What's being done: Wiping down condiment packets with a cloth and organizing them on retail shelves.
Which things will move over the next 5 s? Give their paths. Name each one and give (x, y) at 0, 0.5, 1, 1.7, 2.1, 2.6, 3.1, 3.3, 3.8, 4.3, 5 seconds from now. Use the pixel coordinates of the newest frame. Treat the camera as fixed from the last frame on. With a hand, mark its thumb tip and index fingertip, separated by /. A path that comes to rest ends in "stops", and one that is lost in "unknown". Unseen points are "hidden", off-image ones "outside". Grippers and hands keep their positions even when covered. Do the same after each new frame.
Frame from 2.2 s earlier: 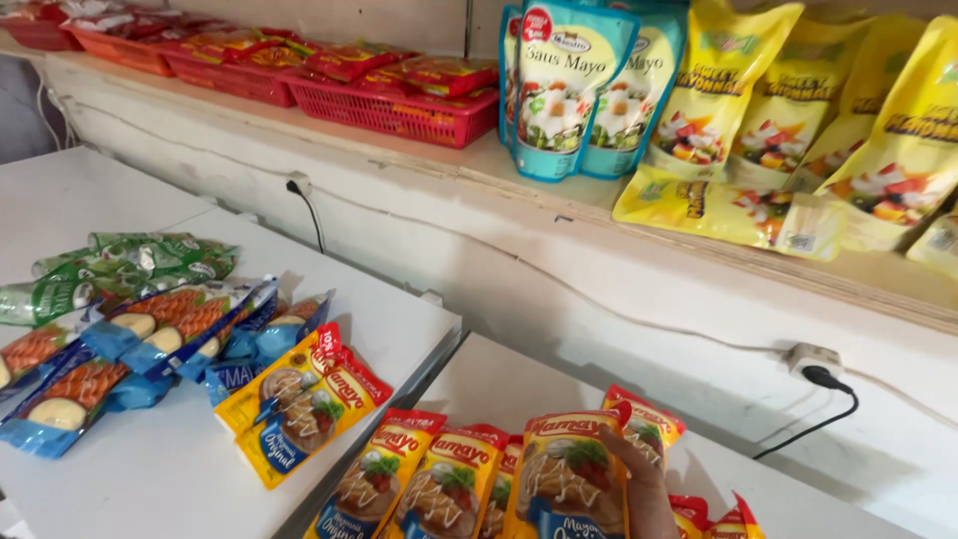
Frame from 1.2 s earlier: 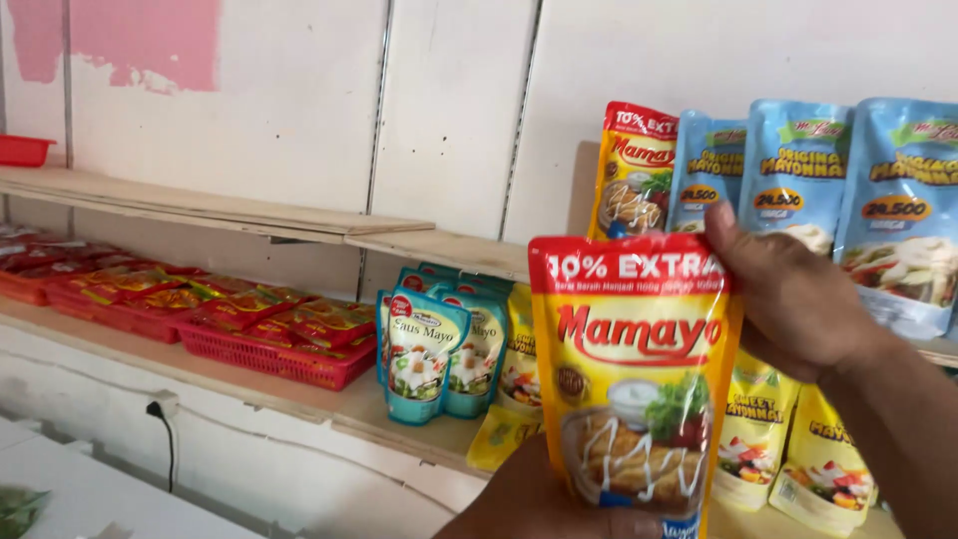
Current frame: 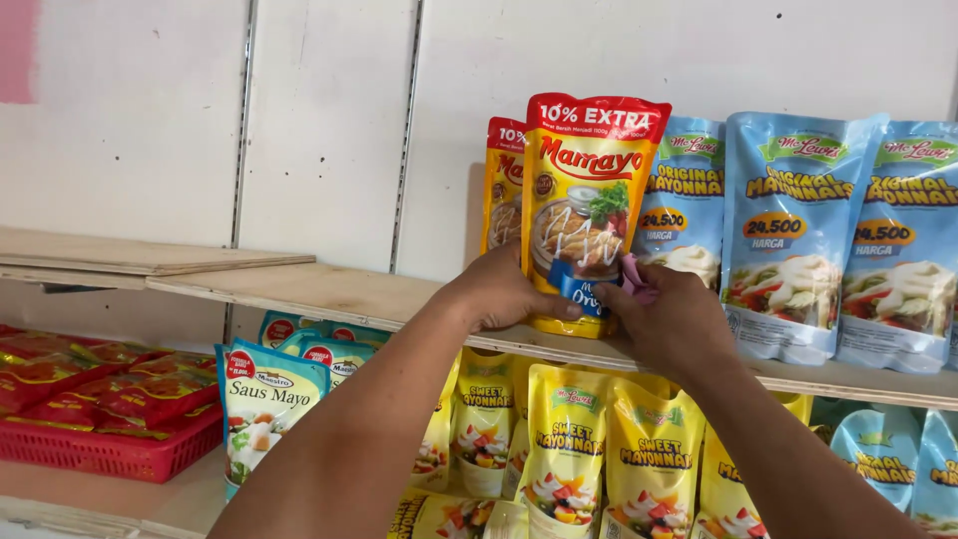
pink cloth: (632, 275) (606, 282) (637, 286) outside outside outside outside outside outside outside outside
left hand: (579, 319)/(567, 261) (573, 308)/(558, 255) (588, 299)/(568, 265) outside outside outside outside outside outside outside outside
right hand: (600, 294)/(620, 291) (597, 310)/(606, 293) (607, 290)/(639, 286) outside outside outside outside outside outside outside outside

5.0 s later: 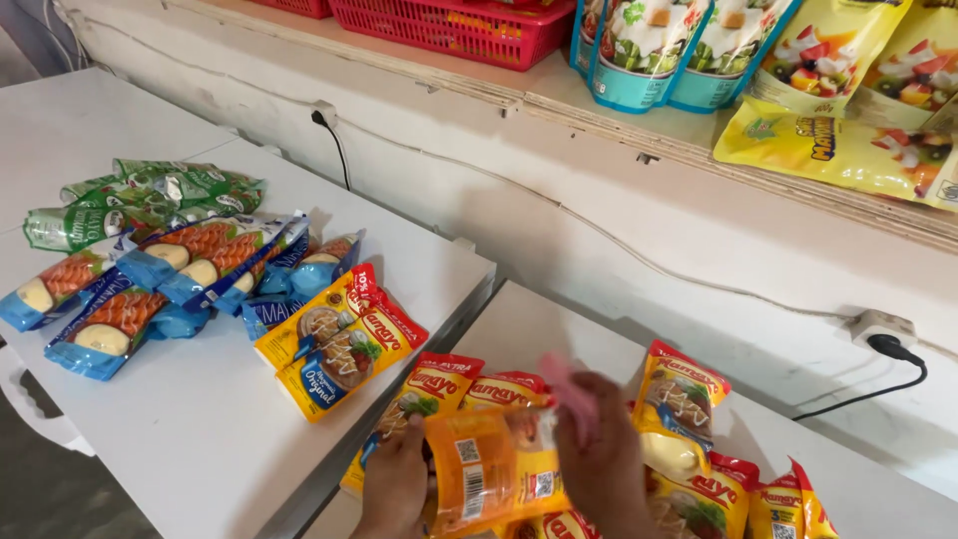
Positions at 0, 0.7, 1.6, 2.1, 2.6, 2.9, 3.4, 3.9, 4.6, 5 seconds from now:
pink cloth: (570, 397) (495, 421) hidden hidden hidden outside hidden hidden hidden hidden
yellow Mamayo mayonnaise pouch: (501, 469) (471, 450) (548, 424) (656, 329) outside outside outside outside outside outside
right hand: (564, 412)/(578, 381) (505, 444)/(500, 425) (639, 401)/(583, 395) (758, 379)/(723, 357) outside unknown

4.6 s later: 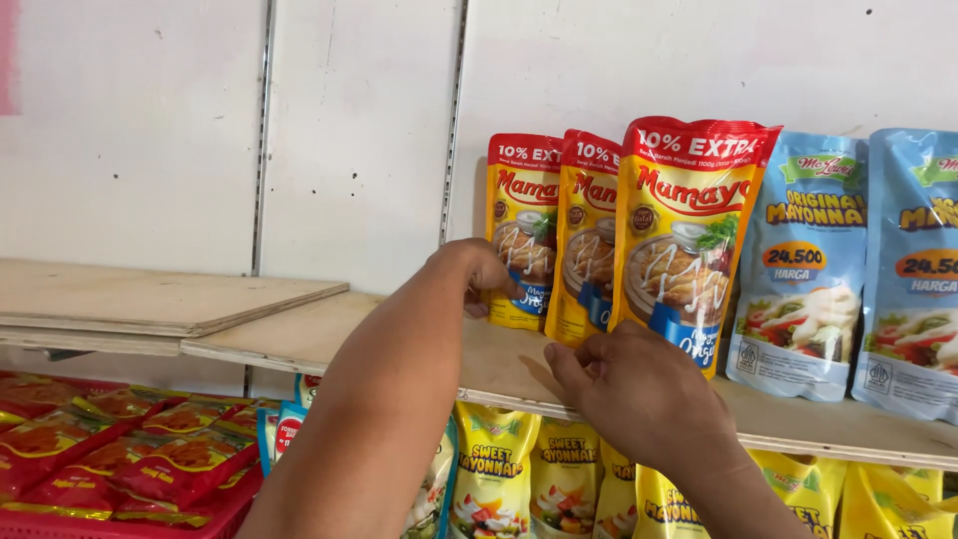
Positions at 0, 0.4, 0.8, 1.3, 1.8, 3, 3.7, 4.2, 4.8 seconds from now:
yellow Mamayo mayonnaise pouch: (524, 232) (534, 234) (536, 233) (503, 293) hidden hidden hidden hidden hidden
left hand: (526, 297)/(499, 300) (540, 295)/(519, 299) (533, 314)/(511, 297) (540, 393)/(503, 406) outside outside outside outside outside
right hand: (548, 353)/(575, 363) (544, 350)/(578, 369) (557, 350)/(580, 364) (564, 356)/(585, 370) outside outside outside outside outside

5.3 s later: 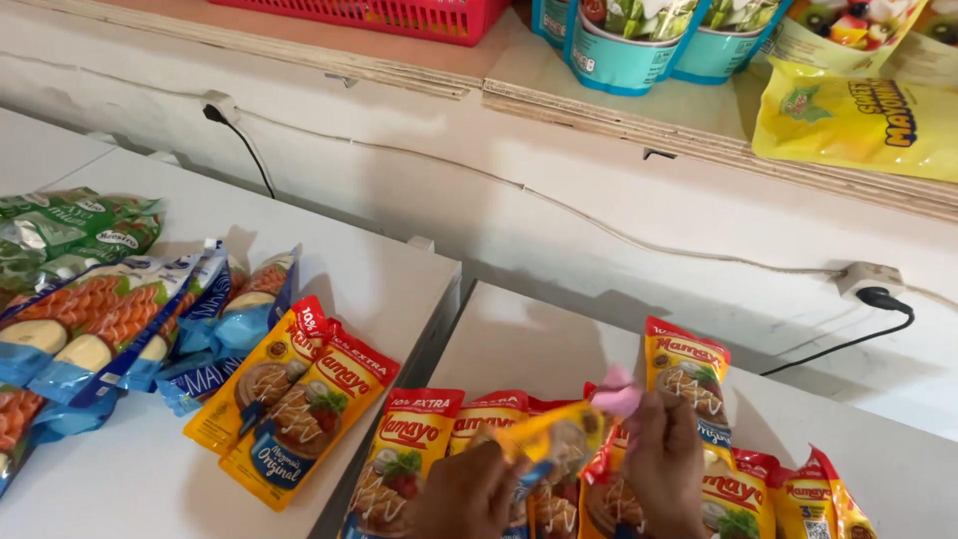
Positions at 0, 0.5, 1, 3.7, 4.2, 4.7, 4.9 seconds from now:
pink cloth: (617, 398) (535, 451) (568, 412) hidden outside outside outside
yellow Mamayo mayonnaise pouch: (546, 446) (582, 458) (593, 453) outside hidden outside outside
left hand: (493, 429)/(480, 446) (522, 430)/(497, 450) (514, 439)/(503, 449) unknown
right hand: (644, 402)/(643, 411) (545, 464)/(552, 450) (595, 421)/(601, 425) unknown

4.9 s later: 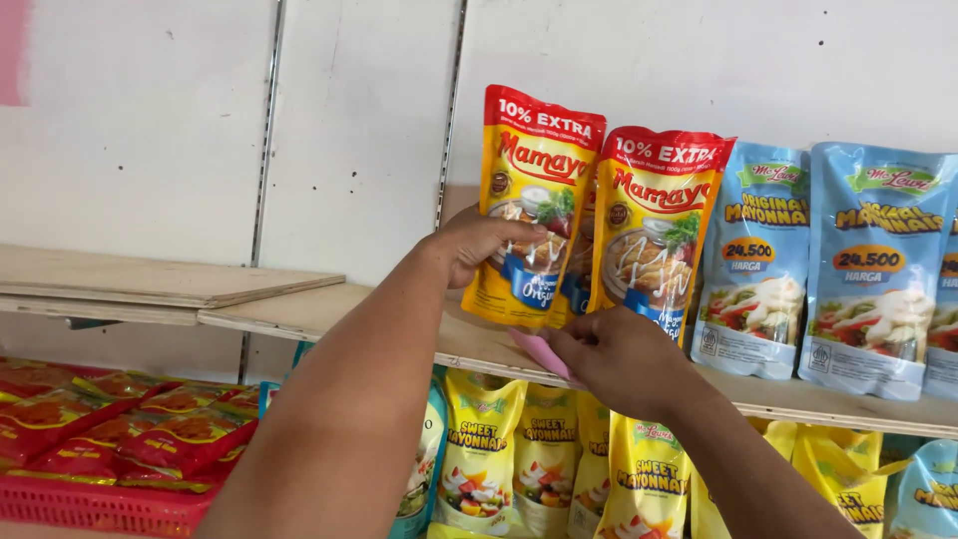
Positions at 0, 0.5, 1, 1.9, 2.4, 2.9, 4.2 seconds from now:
pink cloth: (540, 352) (548, 356) (551, 360) outside outside outside outside
yellow Mamayo mayonnaise pouch: (531, 210) (551, 231) (555, 236) (569, 315) stops
left hand: (544, 237)/(547, 220) (574, 262)/(558, 259) (554, 311)/(559, 277) outside unknown
right hand: (549, 340)/(565, 357) (550, 341)/(572, 366) (556, 346)/(572, 360) outside outside outside outside

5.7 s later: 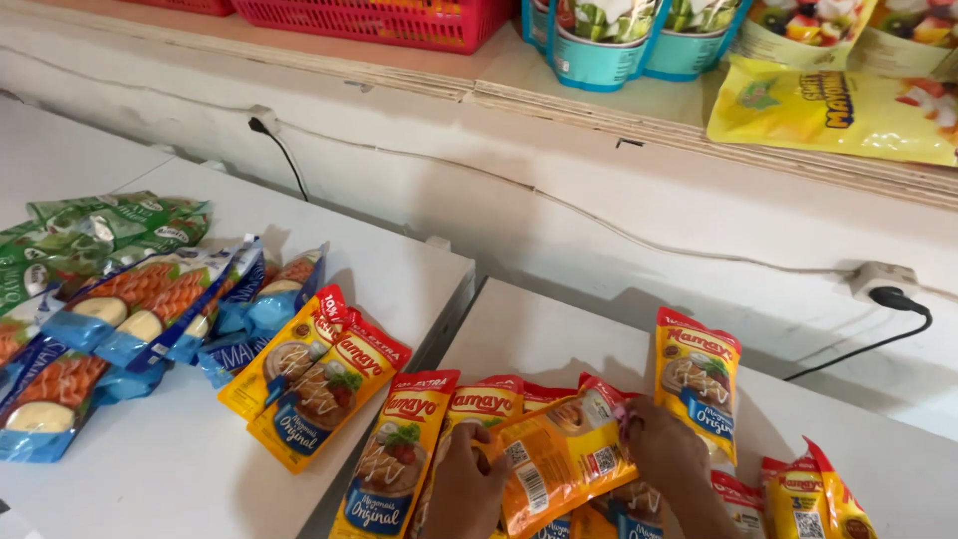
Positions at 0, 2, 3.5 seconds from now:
yellow Mamayo mayonnaise pouch: (557, 457) outside outside
left hand: (504, 461)/(481, 442) outside outside

